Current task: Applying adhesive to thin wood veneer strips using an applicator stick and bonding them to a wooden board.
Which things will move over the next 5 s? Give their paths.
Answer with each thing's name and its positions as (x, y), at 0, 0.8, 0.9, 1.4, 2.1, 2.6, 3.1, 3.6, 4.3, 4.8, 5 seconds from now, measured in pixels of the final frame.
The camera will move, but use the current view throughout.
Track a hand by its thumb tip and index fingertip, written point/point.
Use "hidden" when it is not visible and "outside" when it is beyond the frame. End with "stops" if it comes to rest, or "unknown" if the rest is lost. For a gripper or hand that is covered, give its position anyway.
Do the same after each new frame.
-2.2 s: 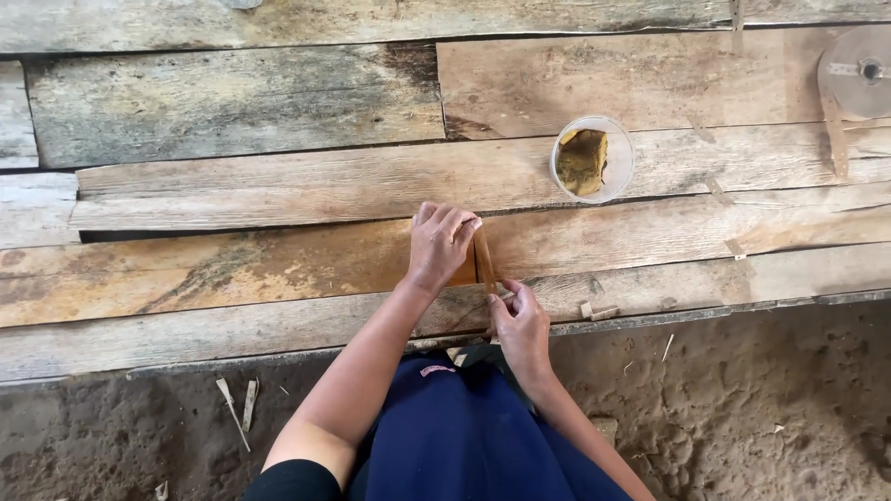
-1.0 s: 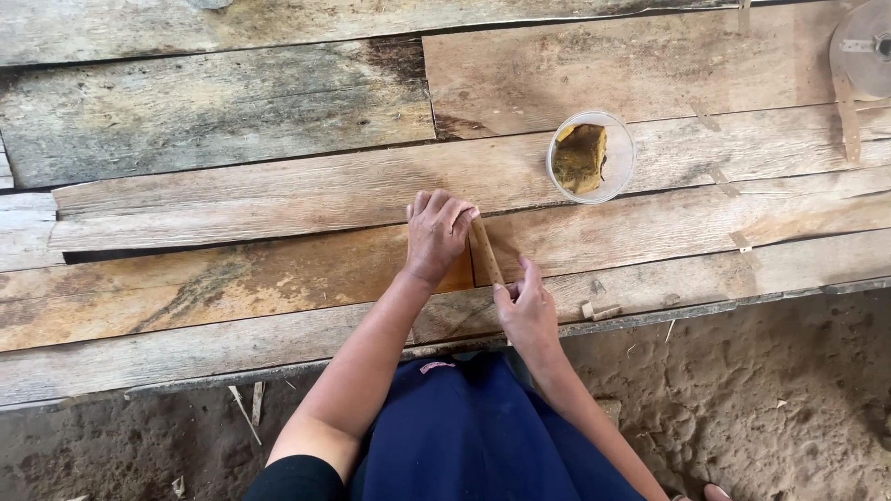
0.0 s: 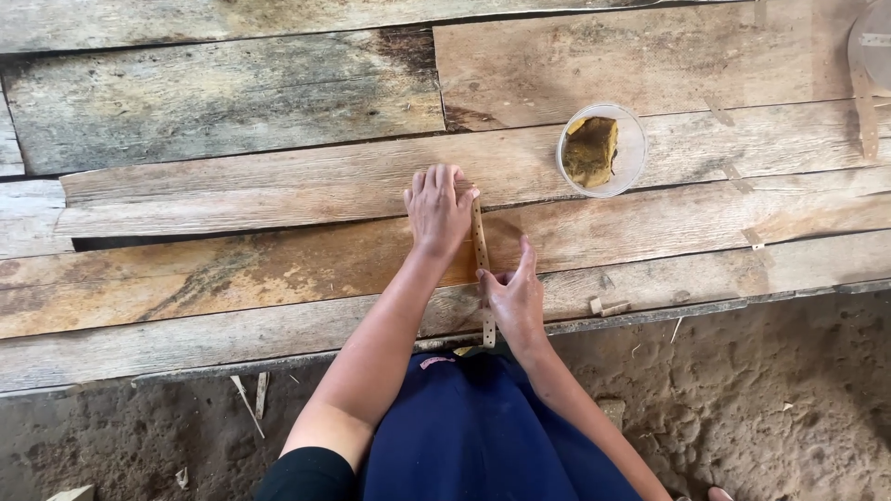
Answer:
perforated brown paper tape strip: (483, 264) (487, 273) (487, 273) (488, 274) (487, 277) (489, 286) (490, 299) (494, 297) (491, 279) (493, 258) (527, 344)
left hand: (475, 190)/(458, 180) (485, 221)/(483, 196) (485, 222)/(483, 196) (491, 240)/(484, 198) (494, 253)/(483, 195) (497, 259)/(498, 226) (493, 273)/(495, 225) (496, 277)/(496, 229) (492, 291)/(497, 225) (498, 289)/(476, 206) (494, 289)/(473, 206)
right hand: (481, 275)/(523, 239) (483, 276)/(524, 241) (483, 275)/(525, 240) (484, 280)/(514, 246) (479, 292)/(498, 289) (485, 287)/(506, 285) (484, 293)/(506, 290) (492, 301)/(505, 294) (496, 299)/(499, 288) (498, 226)/(534, 201) (483, 214)/(519, 185)

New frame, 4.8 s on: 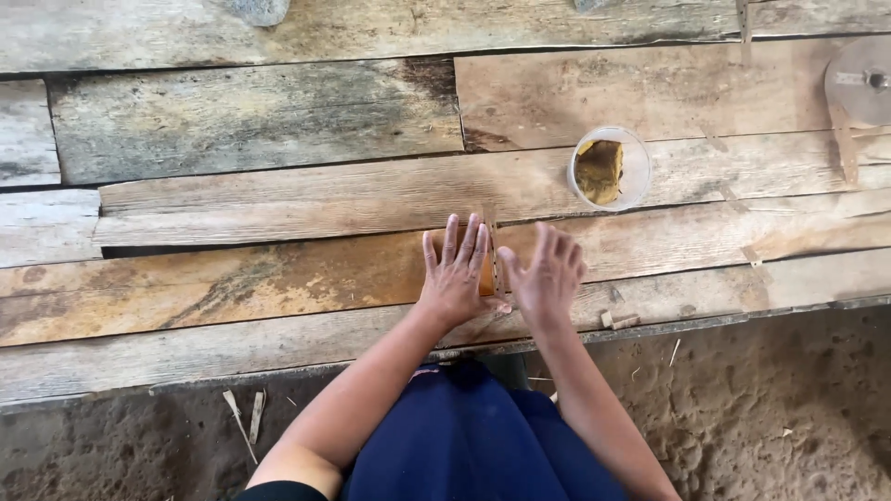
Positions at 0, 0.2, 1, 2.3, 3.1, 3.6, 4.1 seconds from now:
perforated brown paper tape strip: (498, 278) (532, 362) (535, 351) (574, 290) (616, 234) (644, 208) (624, 155)
left hand: (503, 309)/(483, 229) (499, 309)/(479, 228) (498, 306)/(486, 225) (527, 192)/(511, 153) (583, 289)/(580, 305) (564, 265)/(566, 287) (585, 206)/(590, 220)
right hand: (503, 247)/(537, 224) (489, 237)/(523, 210) (497, 264)/(525, 218) (497, 325)/(524, 267) (642, 246)/(670, 206) (733, 189)/(752, 132) (685, 175)/(687, 124)

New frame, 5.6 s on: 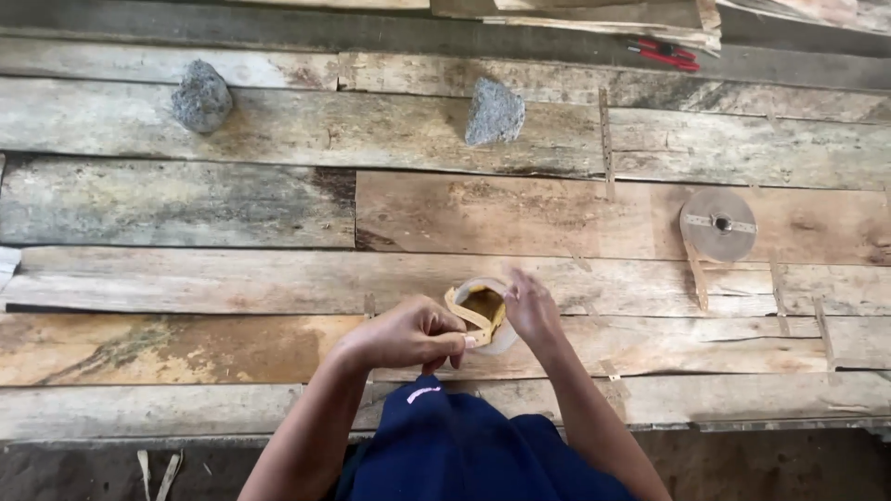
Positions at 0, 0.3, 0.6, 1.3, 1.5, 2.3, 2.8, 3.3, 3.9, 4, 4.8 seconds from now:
perforated brown paper tape strip: (471, 317) (499, 332) (493, 313) (507, 307) (509, 302) (424, 292) (360, 293) (359, 252) stops
left hand: (461, 348)/(454, 371) (485, 350)/(475, 370) (470, 314)/(469, 322) (476, 335)/(489, 289) (472, 337)/(482, 288) (399, 272)/(427, 274) (344, 228)/(345, 222) (364, 185)/(364, 185) (370, 182)/(365, 182) (370, 182)/(365, 182) (367, 208)/(374, 192)
right hand: (506, 294)/(505, 271) (515, 267)/(496, 255) (514, 326)/(510, 339) (504, 303)/(503, 314) (524, 301)/(521, 314) (446, 336)/(427, 333) (366, 334)/(361, 339) (353, 280)/(347, 288) stops

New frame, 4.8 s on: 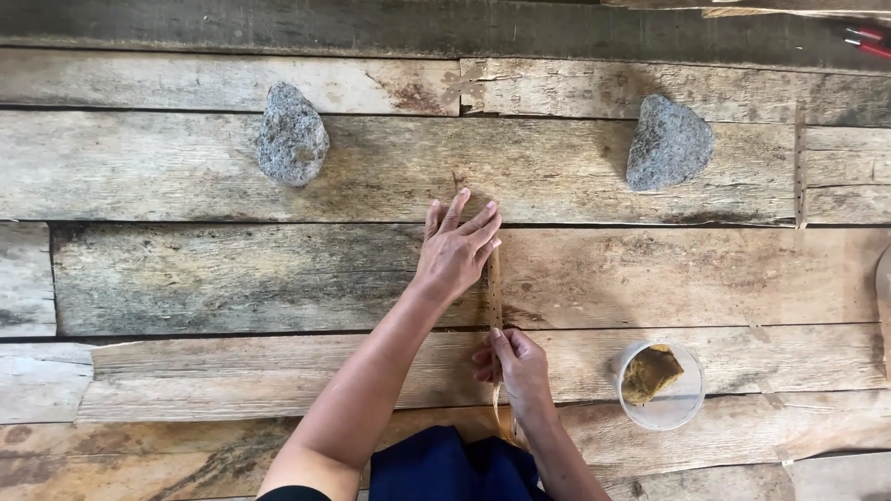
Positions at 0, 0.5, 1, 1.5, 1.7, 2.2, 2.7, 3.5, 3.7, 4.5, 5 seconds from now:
perforated brown paper tape strip: (496, 306) (495, 309) (495, 313) (499, 317) (500, 319) (503, 330) (508, 353) (508, 380) (513, 409) (609, 256) (595, 216)
left hand: (498, 243)/(501, 217) (496, 250)/(500, 214) (498, 267)/(512, 225) (505, 288)/(502, 250) (504, 296)/(500, 251) (509, 307)/(508, 276) (514, 326)/(508, 276) (514, 347)/(509, 277) (514, 354)/(509, 276) (507, 351)/(512, 277) (509, 355)/(507, 286)
right hand: (493, 332)/(484, 346) (492, 332)/(486, 349) (492, 330)/(488, 348) (495, 328)/(491, 346) (494, 330)/(490, 348) (499, 337)/(492, 347) (502, 348)/(499, 366) (504, 361)/(500, 376) (505, 363)/(500, 380) (546, 264)/(589, 242) (492, 220)/(557, 186)

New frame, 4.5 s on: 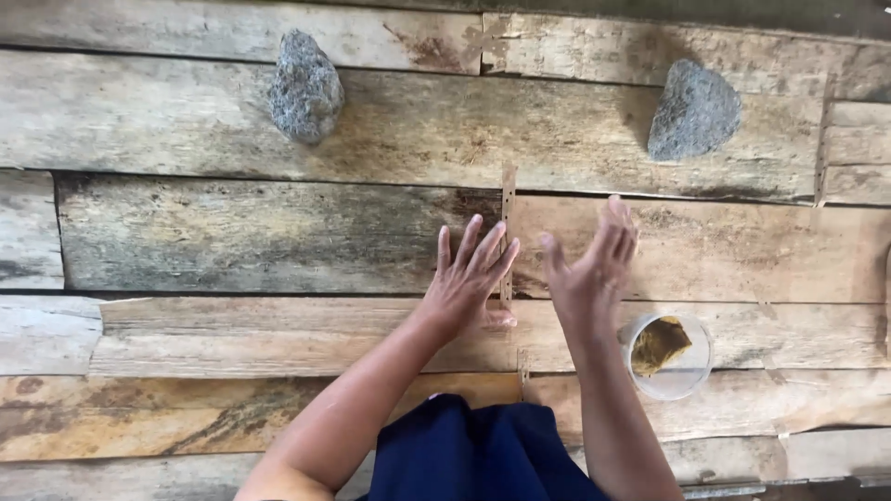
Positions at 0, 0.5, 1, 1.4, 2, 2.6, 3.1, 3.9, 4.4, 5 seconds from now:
perforated brown paper tape strip: (618, 223) (604, 180) (597, 165) (612, 230) (579, 290) (596, 172) (577, 156) (578, 212) (534, 283) (521, 307)
left hand: (507, 317)/(514, 242) (508, 321)/(509, 251) (508, 320)/(510, 246) (504, 325)/(511, 240) (495, 264)/(495, 222) (511, 283)/(516, 242) (511, 281)/(515, 240) (504, 270)/(505, 223) (527, 305)/(535, 271) (523, 330)/(523, 338)
right hand: (551, 230)/(598, 208) (497, 182)/(566, 147) (489, 189)/(559, 143) (494, 269)/(553, 217) (499, 314)/(537, 280) (502, 170)/(560, 139) (496, 167)/(552, 132) (492, 268)/(546, 224) (517, 311)/(527, 288) (530, 337)/(515, 325)

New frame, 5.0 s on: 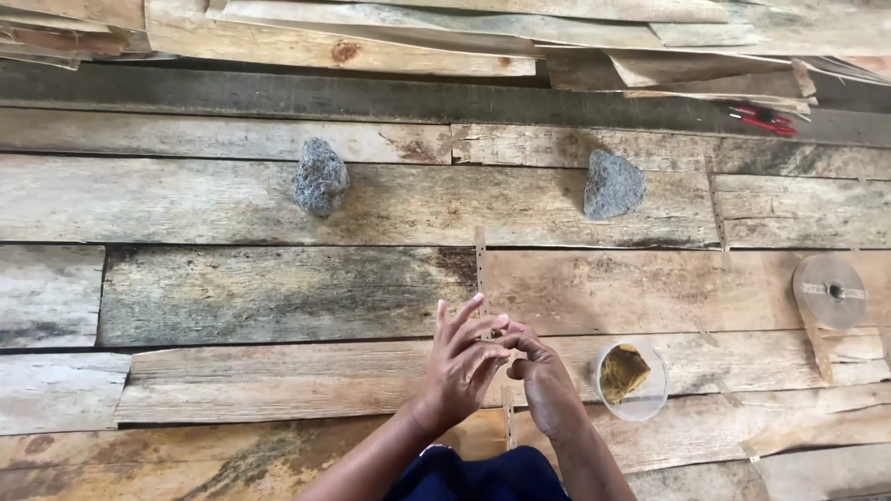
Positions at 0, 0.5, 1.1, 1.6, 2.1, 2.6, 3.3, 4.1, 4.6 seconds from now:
perforated brown paper tape strip: (501, 340) (480, 227) (454, 136) (453, 131) (455, 132) (456, 133) (454, 145) (455, 146) (509, 99)
left hand: (505, 354)/(506, 357) (466, 208)/(469, 203) (451, 113)/(448, 109) (451, 110)/(446, 104) (451, 120)/(459, 115) (455, 125)/(459, 112) (453, 140)/(458, 120) (455, 151)/(455, 114) (453, 147)/(456, 109)
right hand: (513, 375)/(499, 359) (490, 265)/(479, 262) (457, 154)/(451, 166) (454, 150)/(449, 162) (455, 145)/(449, 159) (456, 142)/(449, 156) (452, 152)/(452, 168) (451, 157)/(449, 170) (457, 111)/(494, 99)

